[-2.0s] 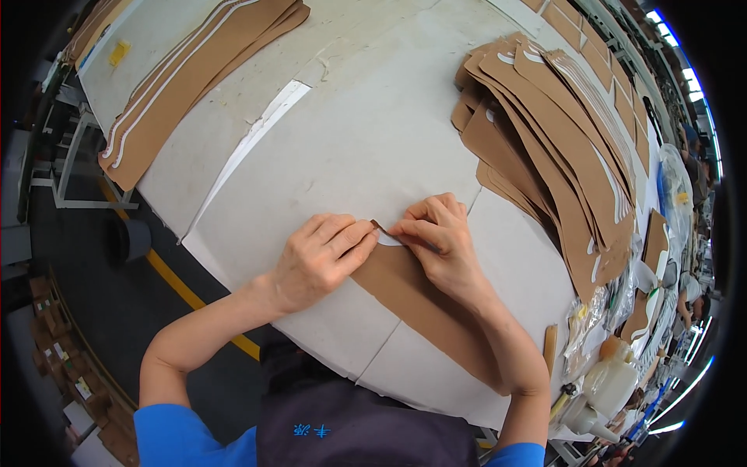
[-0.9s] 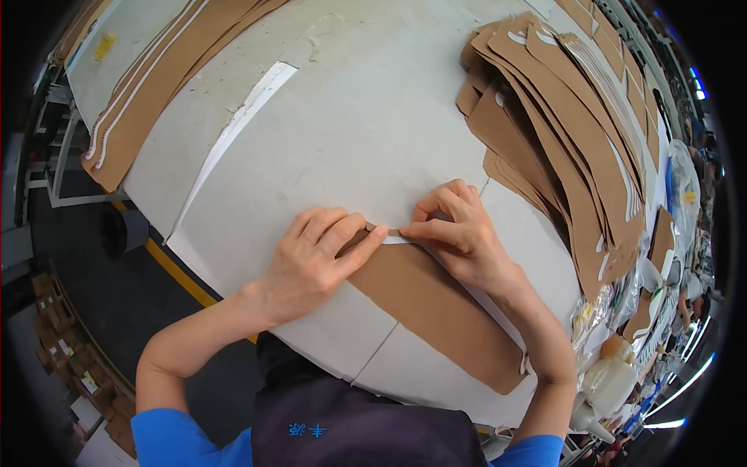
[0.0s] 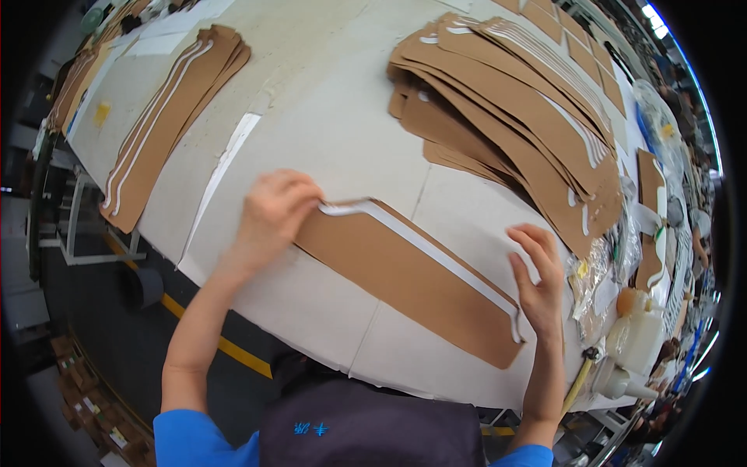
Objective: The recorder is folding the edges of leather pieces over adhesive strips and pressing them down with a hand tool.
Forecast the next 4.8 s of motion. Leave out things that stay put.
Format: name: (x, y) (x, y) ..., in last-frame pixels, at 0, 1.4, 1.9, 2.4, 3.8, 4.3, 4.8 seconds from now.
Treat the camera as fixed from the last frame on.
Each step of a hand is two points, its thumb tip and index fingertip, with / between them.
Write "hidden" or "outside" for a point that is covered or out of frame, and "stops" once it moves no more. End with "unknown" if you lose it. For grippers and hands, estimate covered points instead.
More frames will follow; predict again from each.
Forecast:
brown leather piece with white strip: (409, 274) (351, 238) (347, 238) (347, 242) (347, 240) (347, 235) (350, 234)
wooden pressing tool with gray end: hidden (495, 333) (493, 323) (494, 319) (488, 275) (471, 246) (455, 207)
left hand: (309, 201)/(314, 194) (409, 313)/(423, 293) (406, 324)/(424, 304) (404, 334)/(421, 314) (398, 318)/(404, 291) (392, 295)/(394, 268) (377, 262)/(382, 235)
right hand: (511, 260)/(510, 233) (452, 335)/(447, 306) (460, 336)/(451, 307) (460, 339)/(449, 309) (455, 304)/(448, 289) (444, 281)/(434, 263) (430, 252)/(419, 231)

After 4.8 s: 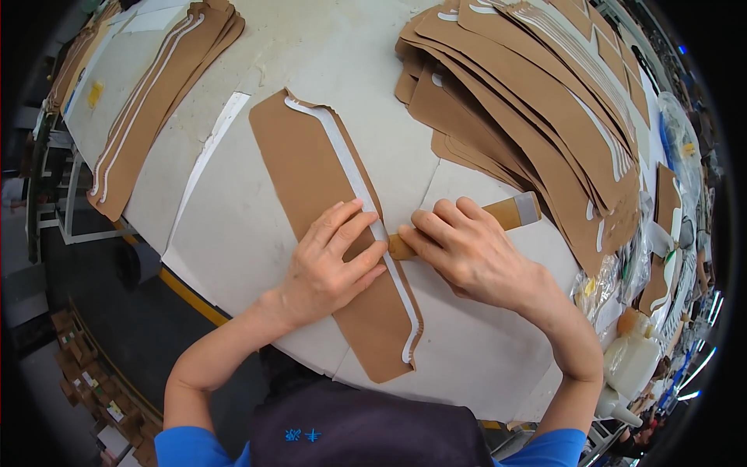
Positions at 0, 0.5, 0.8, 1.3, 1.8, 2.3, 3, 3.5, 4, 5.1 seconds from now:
brown leather piece with white strip: (344, 231) (340, 230) (334, 224) (335, 219) (331, 224) (338, 281) (334, 280) (332, 277) (332, 280) (339, 293)
wooden pressing tool with gray end: (465, 226) (449, 191) (442, 172) (427, 145) (418, 127) (427, 202) (418, 173) (411, 155) (393, 134) (421, 399)
left hand: (372, 262)/(379, 235) (357, 230)/(355, 201) (347, 200)/(346, 167) (342, 188)/(335, 145) (346, 194)/(335, 147) (355, 266)/(340, 216) (351, 262)/(336, 210) (347, 264)/(335, 209) (343, 266)/(334, 213) (311, 208)/(321, 184)
right hand: (431, 258)/(421, 234) (420, 221)/(404, 201) (420, 204)/(394, 181) (412, 188)/(379, 157) (403, 168)/(367, 138) (403, 234)/(375, 203) (402, 214)/(366, 180) (390, 195)/(368, 174) (368, 179)/(357, 168) (403, 397)/(403, 397)

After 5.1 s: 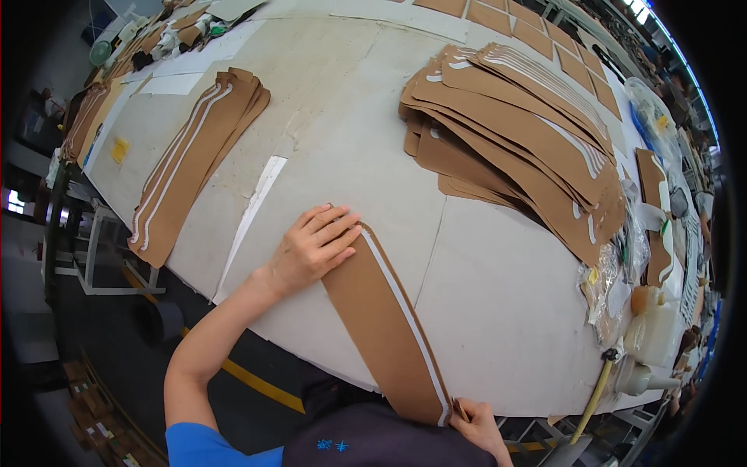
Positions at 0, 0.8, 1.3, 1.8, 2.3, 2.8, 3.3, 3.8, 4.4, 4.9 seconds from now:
brown leather piece with white strip: (379, 321) (360, 331) (362, 326) (384, 326) (381, 322) (405, 332) (413, 336) (406, 331) (409, 333) (363, 320)
wooden pressing tool with gray end: (461, 411) (352, 235) (463, 296) (407, 276) (488, 333) (520, 355) (525, 360) (445, 331) (520, 356) (399, 276)
left hand: (349, 251)/(357, 230) (331, 256)/(323, 233) (329, 254)/(322, 233) (322, 256)/(324, 242) (321, 256)/(326, 241) (332, 272)/(340, 246) (348, 287)/(358, 269) (352, 288)/(361, 270) (333, 285)/(349, 249) (318, 274)/(327, 225)
right hand: (445, 410)/(444, 413) (340, 177)/(345, 226) (478, 253)/(462, 291) (389, 227)/(390, 265) (508, 295)/(487, 331) (543, 326)/(519, 354) (546, 334)/(523, 361) (402, 304)/(400, 302) (546, 326)/(519, 353) (379, 236)/(379, 262)

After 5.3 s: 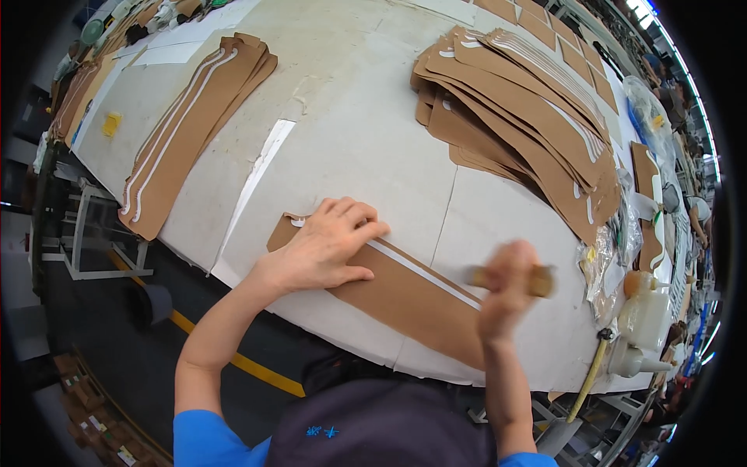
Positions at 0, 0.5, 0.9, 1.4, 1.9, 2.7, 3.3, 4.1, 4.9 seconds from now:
brown leather piece with white strip: (394, 292) (320, 189) (190, 130) stops
wooden pressing tool with gray end: (509, 279) (567, 328) (562, 328) (553, 341) (590, 272) (578, 270) (567, 268) stops
brown leather piece with white strip: hidden hidden hidden (528, 112) (527, 115) outside (438, 232) (447, 247) (448, 257)
left hand: (368, 275)/(384, 230) (263, 183)/(261, 180) (149, 151)/(144, 153) (551, 165)/(553, 157) (558, 166)/(562, 164) (218, 0)/outside (485, 296)/(496, 291) (511, 288)/(515, 287) (506, 282)/(512, 293)
right hand: (519, 245)/(501, 270) (598, 305)/(579, 327) (592, 305)/(575, 326) (549, 317)/(544, 341) (592, 245)/(582, 261) (568, 161)/(566, 148) (537, 282)/(512, 280) (516, 301)/(520, 297) (514, 320)/(514, 303)

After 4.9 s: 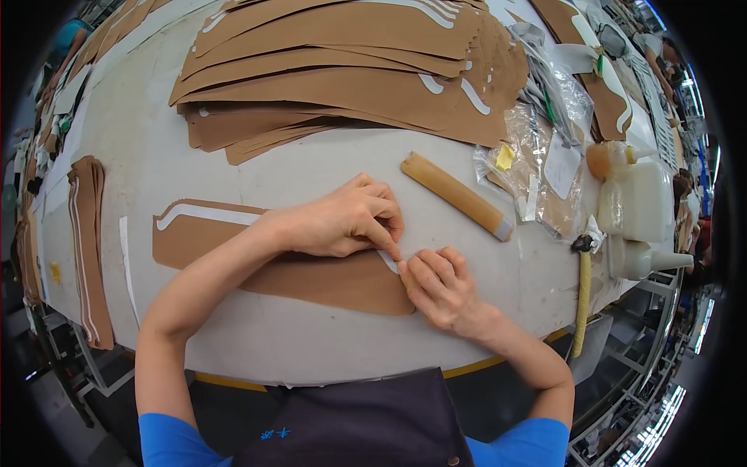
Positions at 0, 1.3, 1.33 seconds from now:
brown leather piece with white strip: (286, 259) (299, 276) (295, 277)
left hand: (378, 251)/(392, 261) (213, 256)/(201, 229) (213, 254)/(200, 232)
right hand: (422, 285)/(404, 270) (461, 300)/(443, 289) (439, 294)/(419, 284)

